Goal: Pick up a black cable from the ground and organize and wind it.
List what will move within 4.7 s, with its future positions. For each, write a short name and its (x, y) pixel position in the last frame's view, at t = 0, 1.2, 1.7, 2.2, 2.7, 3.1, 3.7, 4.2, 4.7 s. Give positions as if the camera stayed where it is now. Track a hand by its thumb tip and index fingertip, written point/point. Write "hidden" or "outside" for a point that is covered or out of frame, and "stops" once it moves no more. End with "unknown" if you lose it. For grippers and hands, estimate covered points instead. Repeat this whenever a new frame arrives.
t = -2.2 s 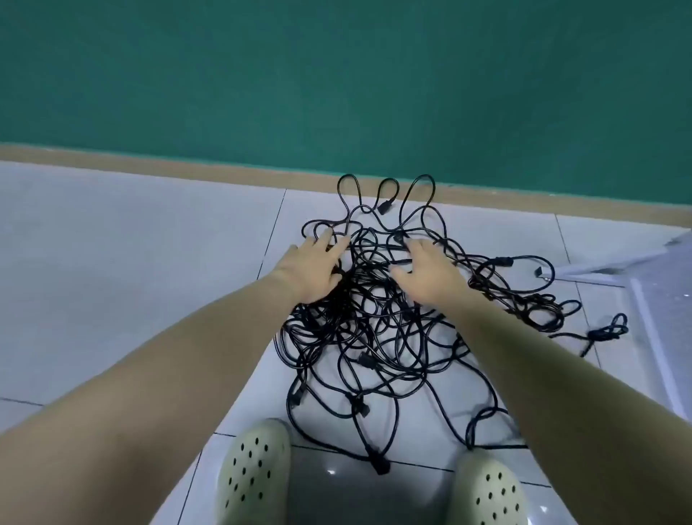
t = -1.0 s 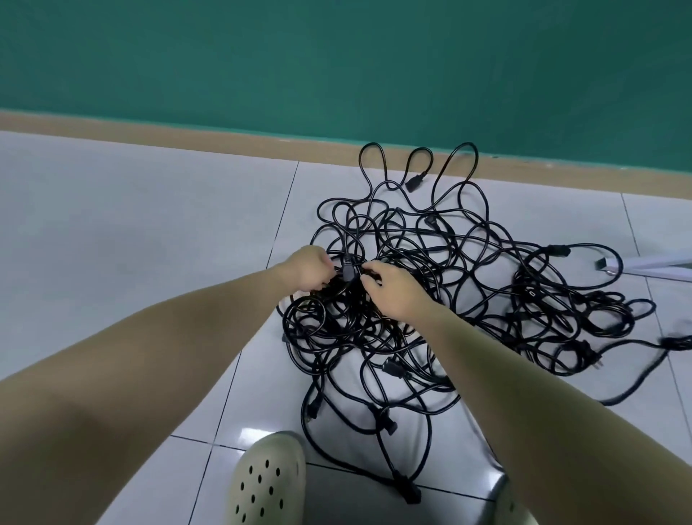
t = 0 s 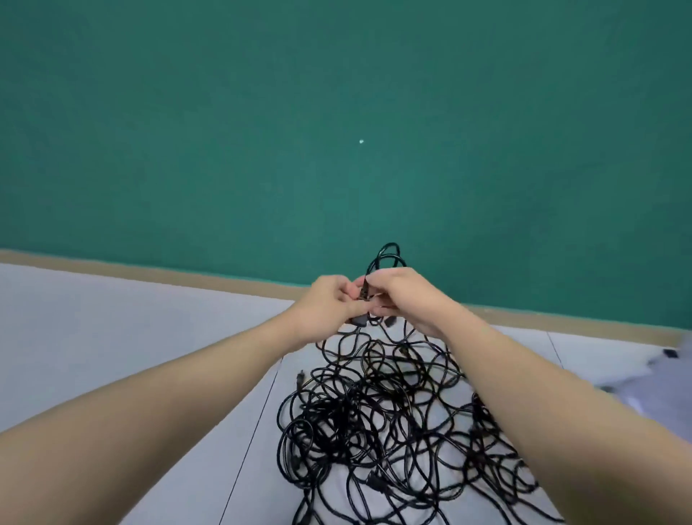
black power cable: (373, 276) (441, 334) (437, 346) (374, 259) (402, 248) (374, 293) (357, 300) (398, 283) (423, 244)
left hand: (371, 306)/(357, 302) (367, 310)/(309, 342) (390, 305)/(390, 326) (377, 265)/(377, 293) (364, 275)/(346, 306) (339, 288)/(321, 320) (327, 284)/(286, 310) (379, 287)/(312, 312) (409, 268)/(368, 322)
right hand: (368, 281)/(357, 292) (573, 234)/(562, 264) (490, 247)/(472, 271) (482, 242)/(472, 270) (526, 219)/(515, 254) (454, 302)/(475, 314) (424, 372)/(457, 404) (476, 247)/(446, 268) (430, 259)/(413, 268)

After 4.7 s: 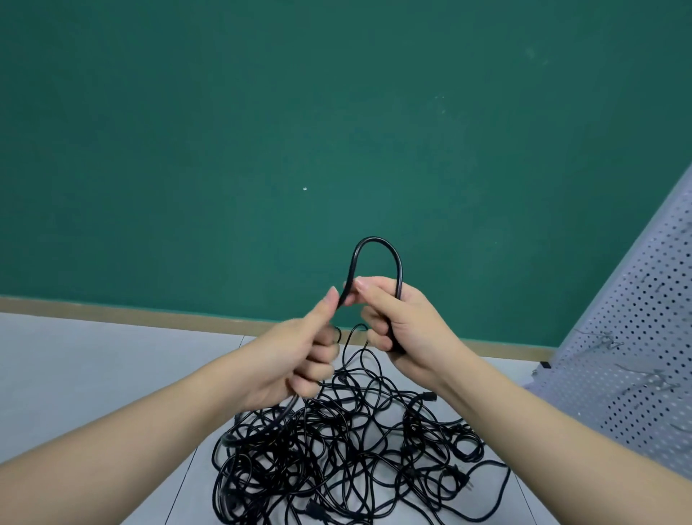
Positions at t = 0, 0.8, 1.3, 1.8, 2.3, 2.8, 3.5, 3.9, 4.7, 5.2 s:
black power cable: (351, 273) (405, 314) (356, 330) (356, 345) (393, 282) (389, 303) (402, 314) (434, 308) (380, 337) (400, 323)
left hand: (341, 291)/(310, 335) (357, 365)/(315, 378) (343, 328)/(320, 331) (330, 321)/(319, 336) (307, 304)/(302, 346) (342, 318)/(332, 365) (341, 335)/(339, 365) (334, 343)/(314, 370) (362, 340)/(310, 337) (321, 325)/(310, 353)
right hand: (357, 284)/(345, 292) (419, 280)/(428, 285) (333, 303)/(340, 335) (332, 351)/(321, 384) (375, 284)/(381, 301) (353, 310)/(336, 310) (379, 296)/(379, 308) (423, 279)/(426, 287) (354, 372)/(347, 352) (392, 351)/(366, 321)

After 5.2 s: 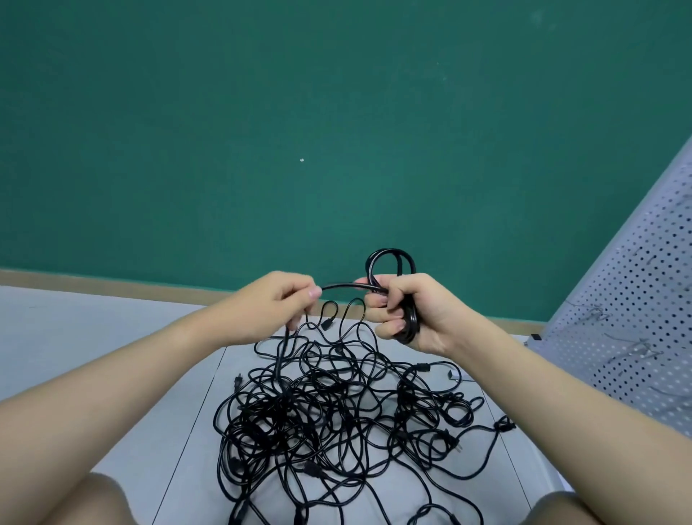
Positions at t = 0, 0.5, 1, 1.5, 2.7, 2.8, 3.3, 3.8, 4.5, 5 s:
black power cable: (396, 287) (377, 298) (406, 263) (399, 267) (400, 274) (383, 293) (370, 314) (387, 316) (376, 324) (373, 326)
left hand: (318, 289)/(307, 316) (335, 258)/(305, 279) (319, 281)/(293, 307) (354, 290)/(320, 320) (362, 265)/(350, 288) (371, 266)/(354, 287) (374, 280)/(325, 266) (343, 249)/(343, 295) (357, 268)/(343, 297) (348, 254)/(315, 295)
right hand: (388, 313)/(362, 286) (341, 317)/(325, 327) (374, 270)/(358, 261) (353, 272)/(342, 271) (371, 246)/(364, 270) (365, 265)/(345, 289) (363, 349)/(326, 346) (351, 311)/(332, 336) (335, 319)/(329, 332) (331, 329)/(346, 349)

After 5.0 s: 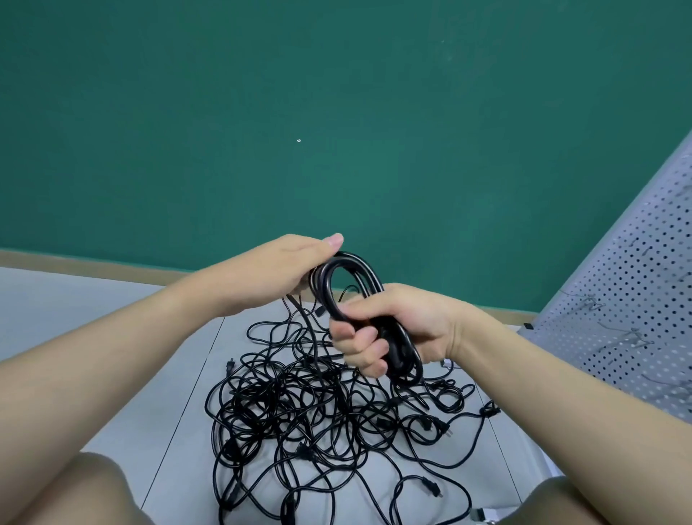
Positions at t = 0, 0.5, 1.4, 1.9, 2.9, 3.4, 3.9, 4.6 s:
black power cable: (373, 308) (422, 261) (403, 244) (450, 241) (370, 302) (368, 321) (409, 258) (387, 263)
left hand: (349, 234)/(313, 276) (323, 266)/(284, 295) (365, 265)/(345, 310) (327, 316)/(285, 349) (353, 254)/(313, 246) (362, 276)/(356, 279) (297, 235)/(295, 253) (354, 284)/(307, 306)
right hand: (330, 311)/(346, 331) (384, 256)/(412, 268) (351, 237)/(348, 243) (427, 206)/(433, 225) (350, 307)/(319, 313) (342, 345)/(317, 356) (372, 253)/(371, 238) (343, 266)/(340, 261)

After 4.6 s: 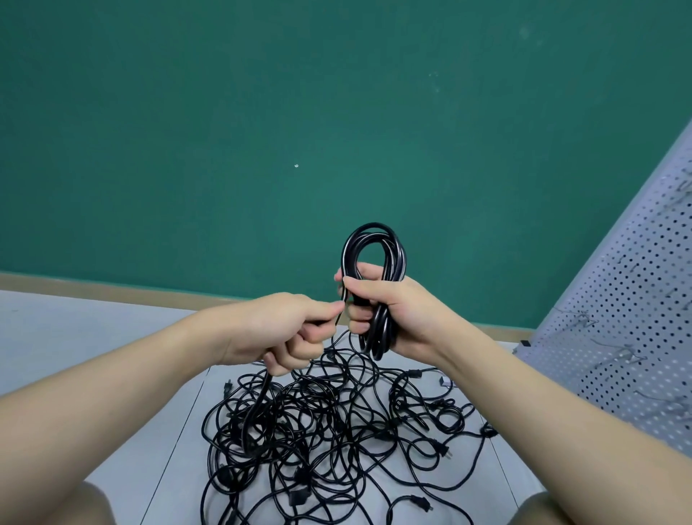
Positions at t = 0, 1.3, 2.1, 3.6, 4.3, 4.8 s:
black power cable: (378, 284) (361, 307) (356, 343) (389, 303) (393, 298) (317, 372)
left hand: (347, 304)/(302, 326) (357, 285)/(299, 271) (351, 294)/(323, 308) (356, 278)/(325, 317) (338, 329)/(325, 329) (354, 361)/(328, 344)
right hand: (337, 287)/(334, 282) (333, 268)/(323, 319) (334, 371)/(327, 361) (364, 341)/(361, 330) (375, 320)/(375, 302) (310, 401)/(311, 382)

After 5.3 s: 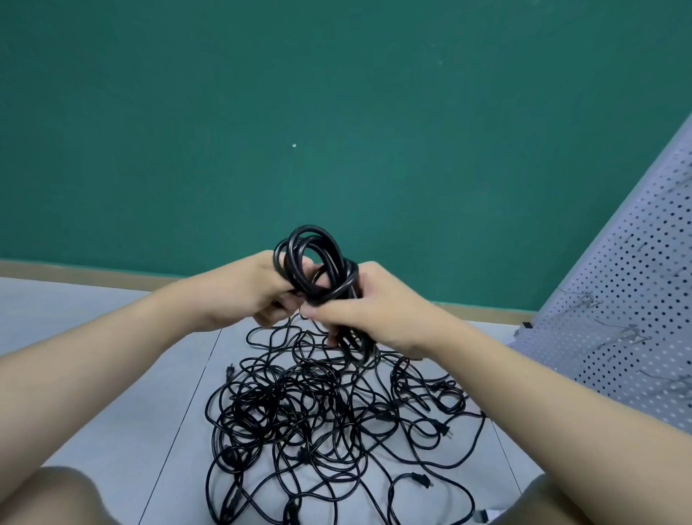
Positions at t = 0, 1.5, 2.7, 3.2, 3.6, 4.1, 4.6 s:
black power cable: (330, 284) (367, 238) (386, 230) (371, 235) (363, 231) (360, 238) (361, 229)
left hand: (329, 283)/(294, 298) (353, 230)/(285, 262) (339, 236)/(355, 218) (354, 219)/(347, 240) (328, 199)/(321, 252) (340, 206)/(326, 245) (345, 191)/(331, 230)
right hand: (304, 311)/(320, 314) (348, 226)/(362, 235) (371, 229)/(374, 212) (354, 235)/(357, 218) (345, 231)/(352, 215) (346, 238)/(352, 223) (347, 231)/(353, 218)

